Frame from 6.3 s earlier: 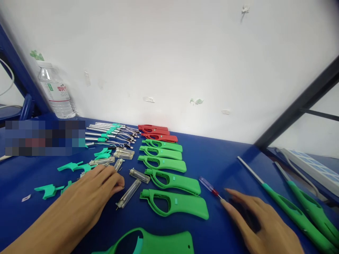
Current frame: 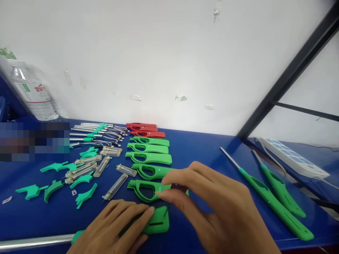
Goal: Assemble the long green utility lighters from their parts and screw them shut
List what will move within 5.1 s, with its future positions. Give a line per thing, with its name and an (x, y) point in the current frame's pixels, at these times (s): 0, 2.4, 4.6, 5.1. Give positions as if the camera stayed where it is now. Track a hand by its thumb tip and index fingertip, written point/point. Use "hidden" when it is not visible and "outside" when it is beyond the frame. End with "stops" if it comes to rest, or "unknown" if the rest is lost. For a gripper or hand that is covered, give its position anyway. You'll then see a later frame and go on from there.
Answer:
small screwdriver with translucent purple handle: (176, 190) (176, 206) (179, 208) (182, 207)
right hand: (162, 188)/(161, 191) (156, 216)/(169, 213) (147, 214)/(159, 222) (141, 239)/(160, 231)

